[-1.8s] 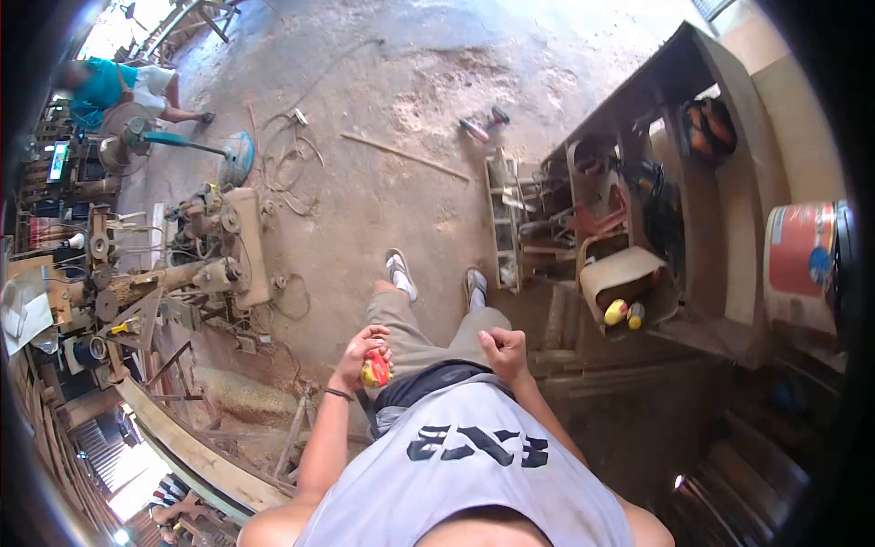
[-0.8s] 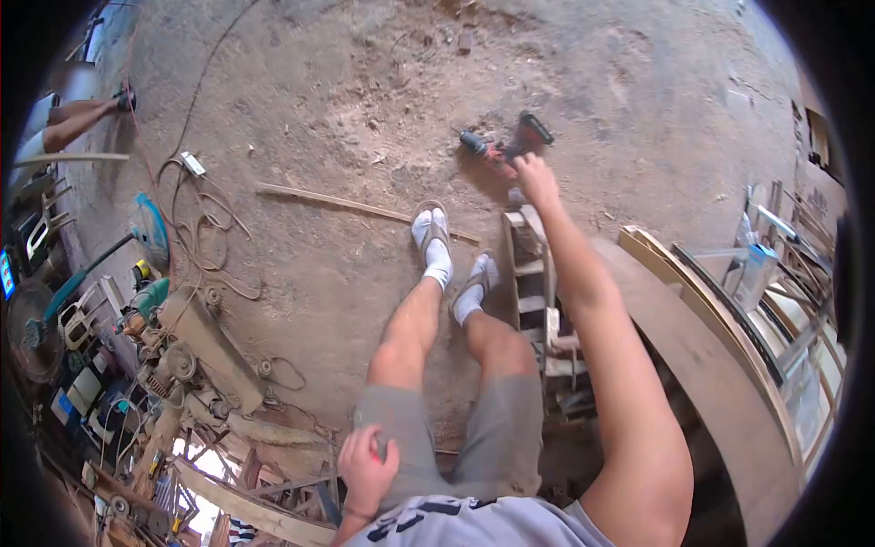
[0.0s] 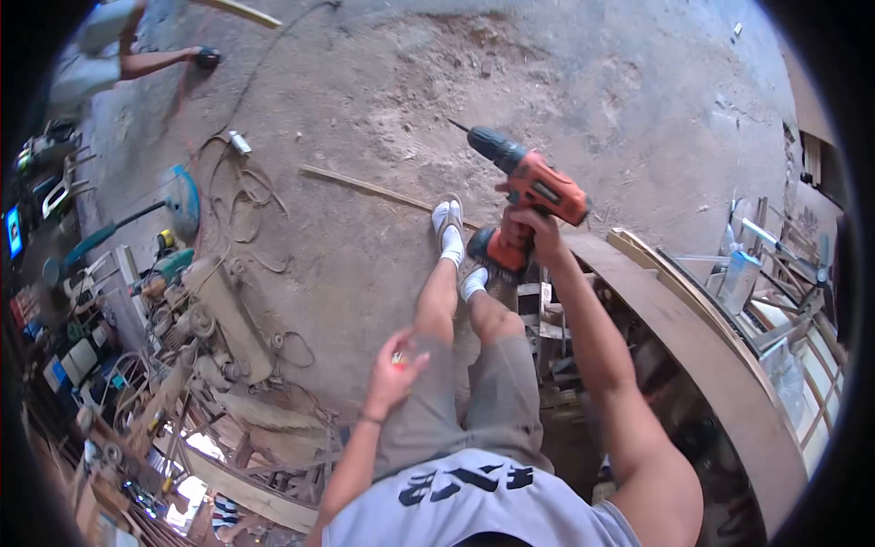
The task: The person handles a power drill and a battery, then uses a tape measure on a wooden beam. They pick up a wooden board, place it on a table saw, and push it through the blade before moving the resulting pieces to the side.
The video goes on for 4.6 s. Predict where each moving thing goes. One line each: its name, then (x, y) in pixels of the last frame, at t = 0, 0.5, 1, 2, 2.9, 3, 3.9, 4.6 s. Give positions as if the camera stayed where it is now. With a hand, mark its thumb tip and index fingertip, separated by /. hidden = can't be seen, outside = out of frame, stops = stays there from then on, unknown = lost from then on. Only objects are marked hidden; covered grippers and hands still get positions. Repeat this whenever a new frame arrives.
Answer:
orange and black cordless drill: (533, 185) outside outside outside outside outside outside outside
black drill battery pack: (492, 256) outside outside outside outside outside outside outside
red and yellow tape measure: (399, 361) hidden hidden hidden outside outside outside outside
left hand: (429, 361)/(412, 334) outside outside outside outside outside outside outside
right hand: (516, 211)/(500, 193) outside outside outside outside outside outside outside

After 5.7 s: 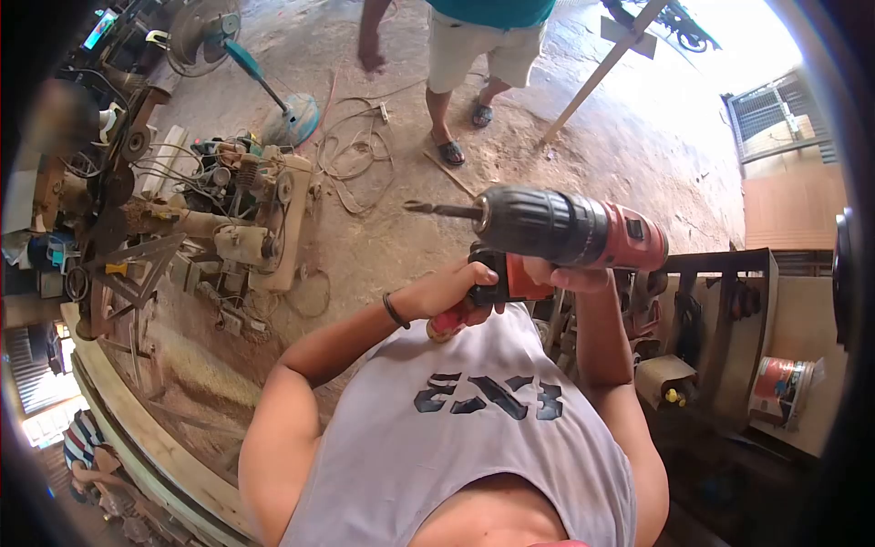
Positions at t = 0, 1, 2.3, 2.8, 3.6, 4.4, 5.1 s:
orange and black cordless drill: (588, 235) (609, 354) (697, 484) (679, 458) (687, 449) (698, 462) (689, 437)
black drill battery pack: (488, 275) (595, 413) (684, 469) (649, 483) (653, 476) (688, 453) (677, 433)
red and yellow tape measure: (446, 324) (431, 306) (694, 463) hidden hidden (706, 449) (664, 434)
left hand: (490, 273)/(494, 310) (468, 282)/(459, 292) (693, 473)/(700, 461) (675, 497)/(677, 490) (677, 463)/(681, 459) (727, 434)/(726, 433) (743, 432)/(742, 427)
right hand: (557, 279)/(550, 272) (595, 367)/(598, 362) (700, 472)/(698, 469) (670, 462)/(680, 458) (671, 460)/(682, 454) (704, 458)/(703, 457) (703, 435)/(700, 428)

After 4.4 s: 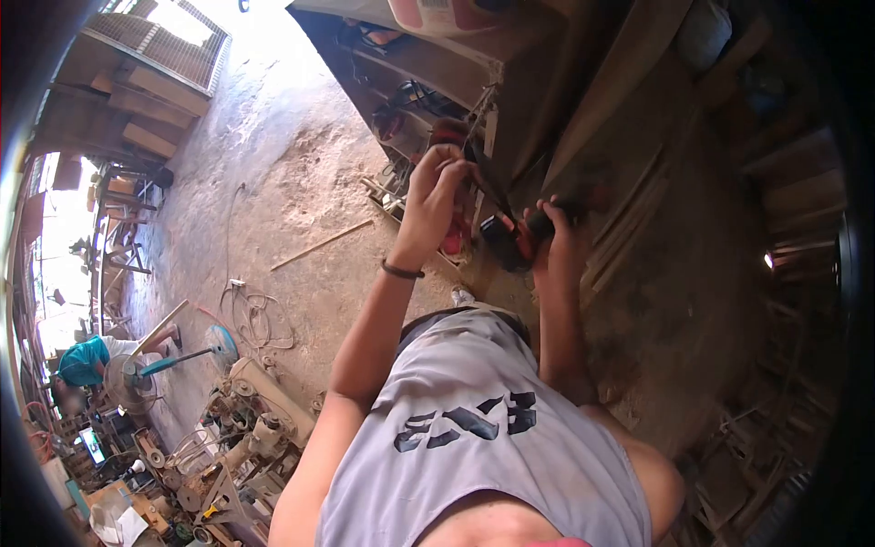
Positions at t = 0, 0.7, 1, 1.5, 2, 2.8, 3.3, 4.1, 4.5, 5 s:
orange and black cordless drill: (558, 215) (556, 182) (556, 165) (534, 163) hidden hidden hidden hidden hidden hidden
black drill battery pack: (502, 242) (534, 202) (519, 178) (497, 180) hidden hidden hidden hidden hidden hidden
red and yellow tape measure: (453, 238) (391, 300) (375, 317) (354, 338) hidden hidden hidden hidden hidden hidden
left hand: (464, 165)/(468, 164) (469, 123)/(460, 120) (475, 128)/(464, 126) (358, 301)/(369, 300) (378, 412)/(379, 420) (356, 415)/(367, 419) (344, 398)/(355, 400) (329, 377)/(338, 378) (329, 381)/(337, 382) (337, 393)/(343, 394)
right hand: (545, 206)/(563, 194) (562, 157)/(552, 155) (547, 158)/(538, 155) (518, 161)/(514, 161) (426, 250)/(430, 247) (340, 302)/(341, 302) (292, 286)/(296, 285) (271, 263)/(276, 262) (273, 270)/(278, 268) (287, 294)/(293, 290)

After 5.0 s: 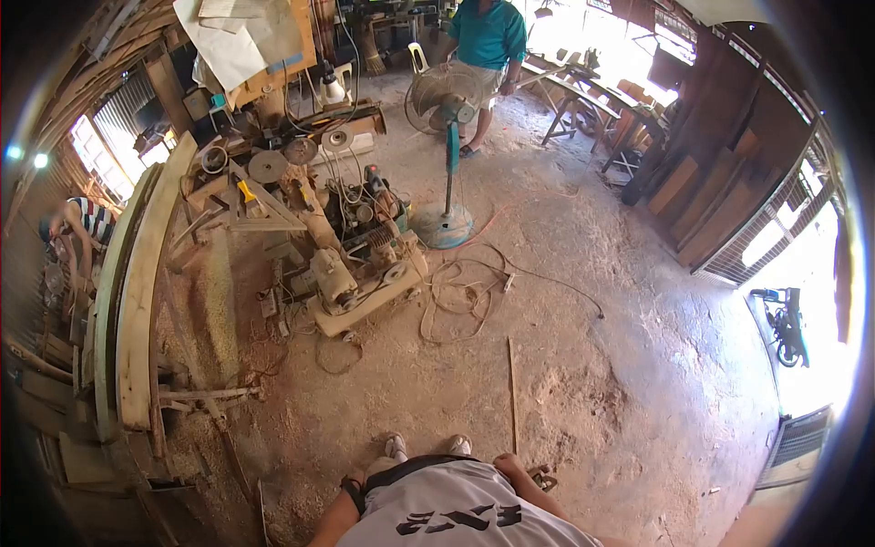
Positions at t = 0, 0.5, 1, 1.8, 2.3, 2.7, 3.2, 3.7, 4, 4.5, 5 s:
red and yellow tape measure: hidden (392, 428) (424, 437) (443, 461) (394, 461) (306, 450) (223, 419) (156, 311) (149, 277) (146, 218) (168, 185)
left hand: (371, 479)/(369, 485) (401, 395)/(406, 397) (430, 415)/(431, 414) (417, 439)/(410, 436) (285, 409)/(287, 410) (240, 443)/(251, 439) (197, 414)/(206, 413) (155, 316)/(159, 315) (148, 283)/(162, 283) (149, 219)/(156, 219) (173, 181)/(177, 184)
right hand: (494, 461)/(494, 462) (419, 415)/(433, 394) (423, 444)/(425, 420) (442, 466)/(436, 451) (411, 458)/(399, 439) (298, 450)/(297, 431) (222, 421)/(223, 412) (150, 308)/(149, 306) (140, 272)/(138, 269) (140, 215)/(144, 208) (168, 177)/(172, 177)

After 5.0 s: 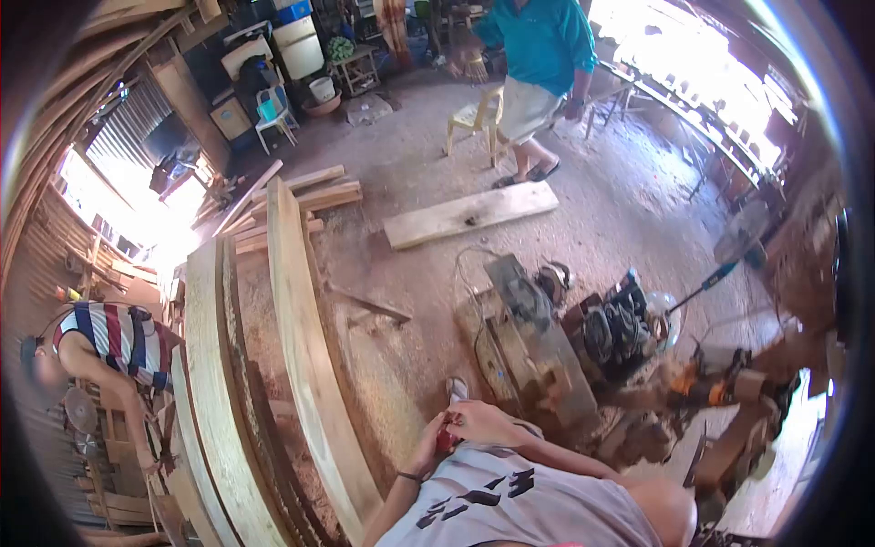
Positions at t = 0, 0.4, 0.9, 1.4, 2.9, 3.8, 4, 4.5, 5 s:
red and yellow tape measure: (446, 438) (400, 291) (384, 195) (354, 155) (257, 160) (323, 173) (354, 174) (369, 168) (290, 170)
left hand: (442, 415)/(456, 416) (411, 294)/(413, 292) (387, 191)/(398, 193) (356, 151)/(359, 155) (257, 153)/(257, 162) (319, 167)/(321, 175) (350, 169)/(353, 177) (366, 167)/(366, 177) (295, 159)/(276, 168)
right hand: (452, 429)/(453, 417) (412, 286)/(419, 279) (388, 183)/(391, 185) (353, 145)/(358, 149) (253, 153)/(246, 160) (271, 205)/(257, 212) (281, 222)/(264, 235) stops

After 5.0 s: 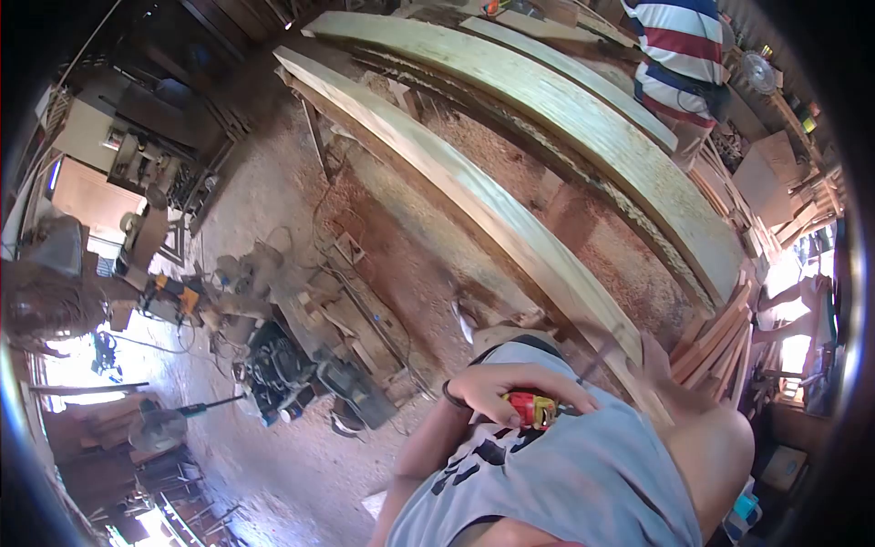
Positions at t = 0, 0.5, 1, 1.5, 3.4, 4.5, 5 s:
red and yellow tape measure: (530, 409) (420, 231) (256, 180) (238, 125) hidden (237, 39) hidden
left hand: (516, 432)/(583, 410) (409, 235)/(454, 254) (257, 172)/(266, 168) (236, 123)/(242, 118) (213, 124)/(215, 125) (238, 34)/(242, 36) (256, 43)/(259, 46)
right hand: (631, 364)/(641, 335) (506, 231)/(515, 203) (331, 130)/(331, 129) (292, 122)/(294, 124) (245, 97)/(247, 98) (242, 33)/(242, 37) (264, 68)/(266, 73)

